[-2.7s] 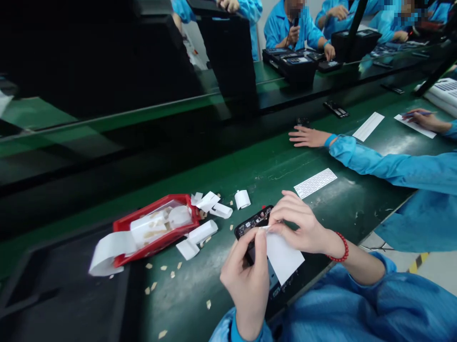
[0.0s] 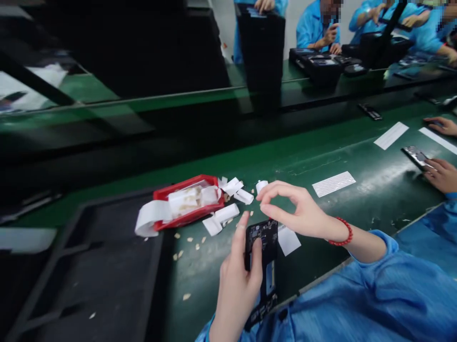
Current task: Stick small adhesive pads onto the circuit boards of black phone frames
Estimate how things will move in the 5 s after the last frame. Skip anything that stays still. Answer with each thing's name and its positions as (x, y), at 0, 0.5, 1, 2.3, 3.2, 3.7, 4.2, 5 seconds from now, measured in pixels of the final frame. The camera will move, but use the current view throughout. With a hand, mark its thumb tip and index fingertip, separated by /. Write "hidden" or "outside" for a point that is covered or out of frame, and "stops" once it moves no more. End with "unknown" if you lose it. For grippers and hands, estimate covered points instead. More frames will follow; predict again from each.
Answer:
black phone frame: (261, 269) (262, 271) (265, 274) (273, 270) hidden hidden hidden (277, 244)
left hand: (257, 240)/(247, 214) (255, 246)/(254, 224) (258, 248)/(260, 232) (265, 251)/(253, 220) unknown
right hand: (263, 206)/(265, 209) (252, 222)/(246, 221) (246, 235)/(244, 238) (261, 222)/(258, 221) (250, 217)/(267, 212) unknown

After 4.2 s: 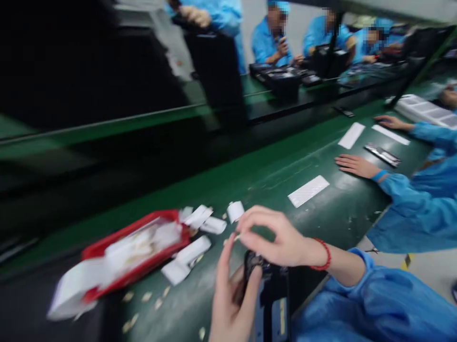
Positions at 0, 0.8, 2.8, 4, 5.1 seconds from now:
black phone frame: hidden (255, 279) (219, 286) (217, 273) (232, 231)
right hand: (237, 239)/(243, 245) (224, 270)/(229, 276) (188, 333)/outside (198, 321)/(205, 315) (229, 232)/(226, 210)

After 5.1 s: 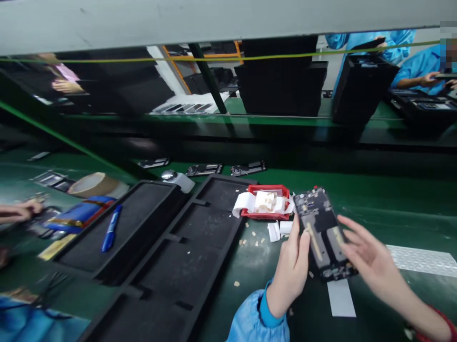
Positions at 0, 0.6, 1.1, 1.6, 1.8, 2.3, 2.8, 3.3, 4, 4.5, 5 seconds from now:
black phone frame: (325, 235) (363, 200) stops
black phone frame: (248, 168) (248, 168) (254, 191) (276, 267) (287, 289) (276, 296) (267, 286) (255, 284) (263, 285) (267, 286) (268, 281)
left hand: (303, 231)/(298, 214) (272, 229)/(285, 223) unknown
right hand: (343, 239)/(336, 216) (281, 168)/(281, 159) unknown

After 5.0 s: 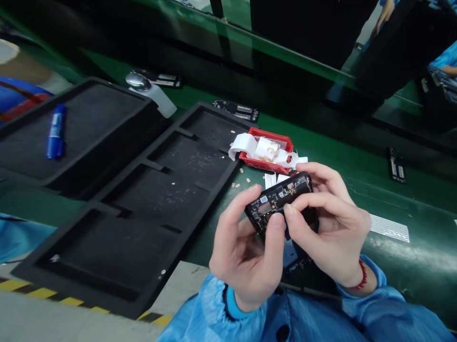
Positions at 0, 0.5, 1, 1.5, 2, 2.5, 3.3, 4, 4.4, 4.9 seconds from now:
black phone frame: (286, 220) (287, 221) (286, 219) (313, 224) (328, 209) (400, 160) stops
black phone frame: (236, 110) (236, 110) (236, 110) (236, 110) (236, 110) (236, 110) (311, 90) (301, 186) (296, 189) (285, 207)
left hand: (276, 211)/(258, 186) (275, 204)/(261, 181) (274, 196)/(262, 178) (296, 221)/(296, 186) (307, 210)/(305, 175) (274, 177)/(280, 173) (277, 167)/(277, 164) (280, 197)/(282, 197) (280, 197)/(285, 195) (270, 194)/(278, 194)
right hand: (286, 207)/(288, 217) (290, 210)/(286, 215) (285, 196)/(296, 192) (303, 180)/(307, 170) (330, 164)/(335, 159) unknown

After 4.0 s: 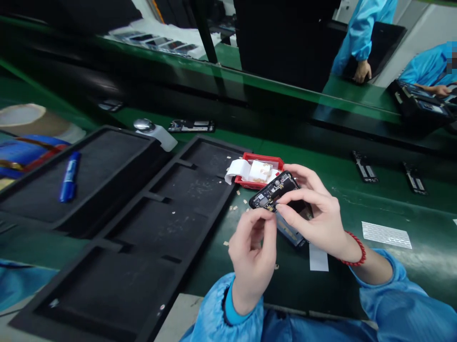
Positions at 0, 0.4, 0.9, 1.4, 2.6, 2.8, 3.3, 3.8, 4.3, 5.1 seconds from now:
black phone frame: (283, 207) (279, 211) (273, 228) (261, 246) (272, 236) (272, 235) (272, 234) (272, 234) (280, 225) (288, 256)
white backing paper sheet: (318, 258) (318, 258) (318, 258) (318, 258) (318, 258) (318, 258) (318, 258) (318, 258) (318, 258) (337, 260)
left hand: (271, 218)/(271, 217) (269, 218)/(274, 215) (261, 216)/(269, 215) (238, 223)/(230, 207) (261, 224)/(239, 207) (265, 220)/(241, 205) (263, 220)/(241, 202) (262, 218)/(242, 199) (269, 205)/(251, 188) (287, 224)/(298, 227)
right hand: (277, 207)/(278, 208) (273, 212)/(272, 211) (271, 213)/(266, 217) (258, 164)/(259, 169) (272, 220)/(272, 230) (273, 220)/(272, 228) (277, 225)/(268, 226) (271, 215)/(281, 210) (285, 203)/(288, 196) (323, 234)/(320, 240)

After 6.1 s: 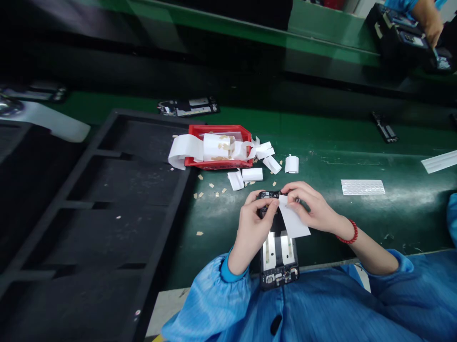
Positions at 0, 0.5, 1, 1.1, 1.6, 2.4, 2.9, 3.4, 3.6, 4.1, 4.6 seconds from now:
black phone frame: (276, 239) (219, 219) (254, 235) hidden hidden hidden hidden (243, 203) (244, 187) (309, 121) (326, 101)
white backing paper sheet: (293, 218) hidden hidden hidden hidden hidden (290, 190) stops
left hand: (277, 201)/(281, 203) (209, 194)/(207, 191) (259, 201)/(272, 196) (261, 209)/(274, 193) (260, 227)/(266, 184) (251, 220)/(261, 182) (238, 228)/(255, 191) (239, 224)/(249, 185) (246, 213)/(247, 181) (250, 172)/(252, 156) (252, 169)/(257, 167)
right hand: (290, 203)/(289, 208) (271, 228)/(279, 228) (269, 223)/(278, 226) (269, 219)/(279, 223) (264, 234)/(274, 238) (266, 219)/(272, 217) (258, 231)/(254, 237) (254, 218)/(249, 222) (254, 218)/(252, 217) (311, 141)/(314, 141) (258, 106)/(259, 98)

